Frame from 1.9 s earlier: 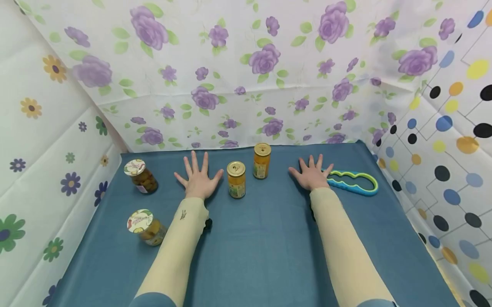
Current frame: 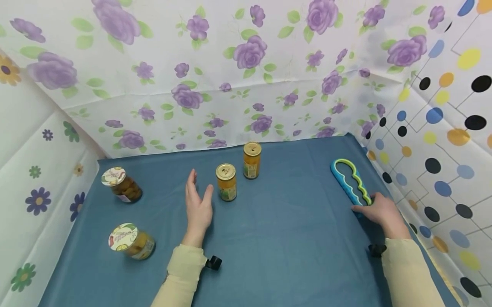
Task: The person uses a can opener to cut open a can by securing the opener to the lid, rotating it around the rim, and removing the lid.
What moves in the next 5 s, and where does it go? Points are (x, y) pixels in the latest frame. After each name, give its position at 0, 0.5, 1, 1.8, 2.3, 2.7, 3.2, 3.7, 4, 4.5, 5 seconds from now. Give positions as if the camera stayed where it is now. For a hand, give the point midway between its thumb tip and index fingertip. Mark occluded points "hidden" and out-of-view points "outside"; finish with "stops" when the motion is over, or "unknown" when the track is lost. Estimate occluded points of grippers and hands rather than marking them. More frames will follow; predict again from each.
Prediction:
blue and green jar opener: (351, 183) (352, 182) (339, 162) (321, 149) (312, 149) (288, 157) (252, 167) (234, 171) (232, 176) stops
slim glass jar of orange fruit: (227, 185) (227, 185) (227, 185) (227, 185) (226, 181) (226, 182) (233, 189) (236, 193) (237, 194) (238, 197) (234, 197)
gold lid with white underside: (225, 171) (225, 171) (225, 171) (225, 171) (225, 171) (226, 170) (233, 179) (238, 180) (239, 181) (241, 183) (237, 182)
left hand: (201, 176) (203, 175) (210, 174) (215, 177) (227, 171) (231, 174) (238, 183) (242, 190) stops
right hand: (356, 200) (357, 199) (329, 181) (306, 172) (295, 173) (292, 171) (272, 171) (258, 172) (256, 177) (248, 185) (245, 187)

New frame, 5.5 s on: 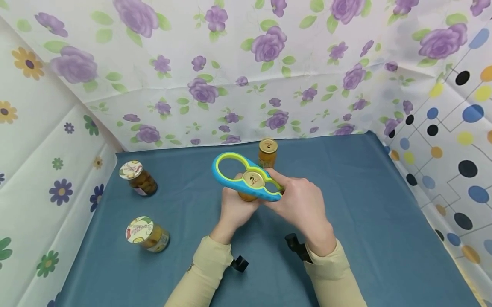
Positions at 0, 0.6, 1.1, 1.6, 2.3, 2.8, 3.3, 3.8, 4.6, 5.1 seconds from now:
blue and green jar opener: (247, 177) (254, 184) (256, 183) (261, 175) (260, 176) (261, 176) (267, 174) (269, 172) (269, 174) (266, 176)
slim glass jar of orange fruit: (248, 194) (256, 201) (257, 201) (256, 197) (254, 197) (253, 196) (233, 182) (201, 164) (195, 158) (194, 159)
gold lid with white underside: (254, 180) (260, 186) (262, 185) (267, 177) (266, 178) (267, 178) (272, 176) (274, 175) (274, 177) (272, 180)
left hand: (258, 185) (264, 192) (266, 194) (263, 195) (262, 193) (260, 194) (241, 178) (207, 159) (201, 153) (199, 155)
right hand: (260, 184) (267, 187) (270, 186) (277, 181) (276, 181) (277, 181) (281, 180) (284, 179) (282, 181) (282, 183)

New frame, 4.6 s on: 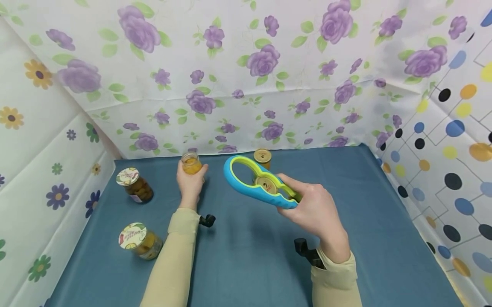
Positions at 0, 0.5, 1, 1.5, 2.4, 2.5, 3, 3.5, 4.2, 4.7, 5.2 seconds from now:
blue and green jar opener: (261, 182) (259, 184) (258, 184) (257, 184) (256, 183) (254, 185) (248, 192) (245, 192) (243, 199) stops
gold lid with white underside: (266, 185) (264, 187) (263, 187) (262, 188) (263, 188) (261, 189) (254, 195) (252, 195) (250, 200) stops
left hand: (197, 161) (195, 163) (193, 163) (189, 164) (192, 168) (196, 168) (236, 182) (239, 188) stops
right hand: (274, 189) (274, 191) (273, 190) (272, 191) (273, 189) (271, 189) (261, 193) (259, 192) stops

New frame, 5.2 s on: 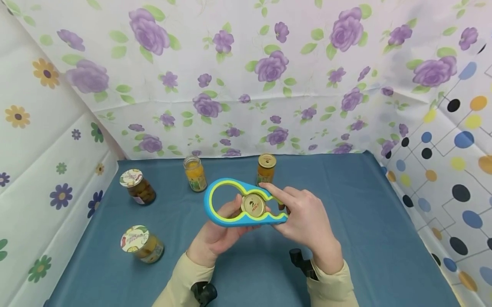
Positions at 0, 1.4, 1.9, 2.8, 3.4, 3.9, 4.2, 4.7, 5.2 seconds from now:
blue and green jar opener: (246, 204) (257, 192) stops
gold lid with white underside: (253, 206) hidden (193, 178) (197, 195) stops
left hand: (248, 195) (224, 180) (198, 173) (200, 191) (199, 196) stops
right hand: (262, 200) (272, 192) (271, 191) (271, 192) (272, 193) stops

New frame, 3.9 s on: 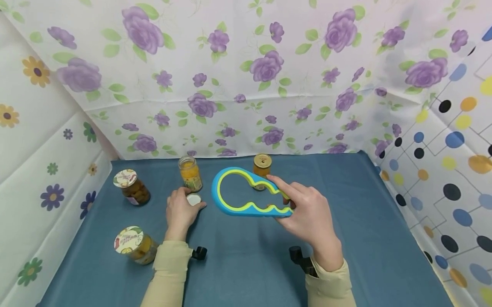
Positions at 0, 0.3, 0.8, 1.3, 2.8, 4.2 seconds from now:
blue and green jar opener: (252, 193) (254, 192) (253, 193) (254, 192) (288, 181) (309, 176)
left hand: (195, 196) (195, 196) (195, 196) (192, 194) (238, 171) (263, 172)
right hand: (267, 193) (269, 193) (269, 193) (271, 192) (304, 184) (319, 181)

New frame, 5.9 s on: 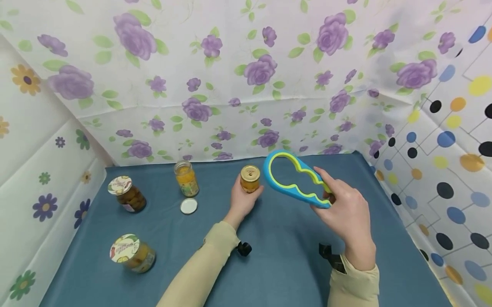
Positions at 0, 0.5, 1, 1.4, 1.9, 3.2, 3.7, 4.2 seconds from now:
blue and green jar opener: (298, 179) (278, 188) (260, 201) (257, 204) (255, 206) (257, 206) (258, 209) (257, 210)
slim glass jar of orange fruit: (250, 183) (242, 206) (253, 216) (257, 220) (257, 222) (258, 225) stops
gold metal lid: (250, 173) (241, 195) (255, 203) (260, 206) (261, 206) (263, 209) stops
left hand: (254, 179) (249, 203) (258, 209) (261, 212) (261, 212) (264, 216) (264, 221) (264, 224)
right hand: (310, 184) (293, 190) (276, 199) (272, 203) (266, 208) (269, 210) stops

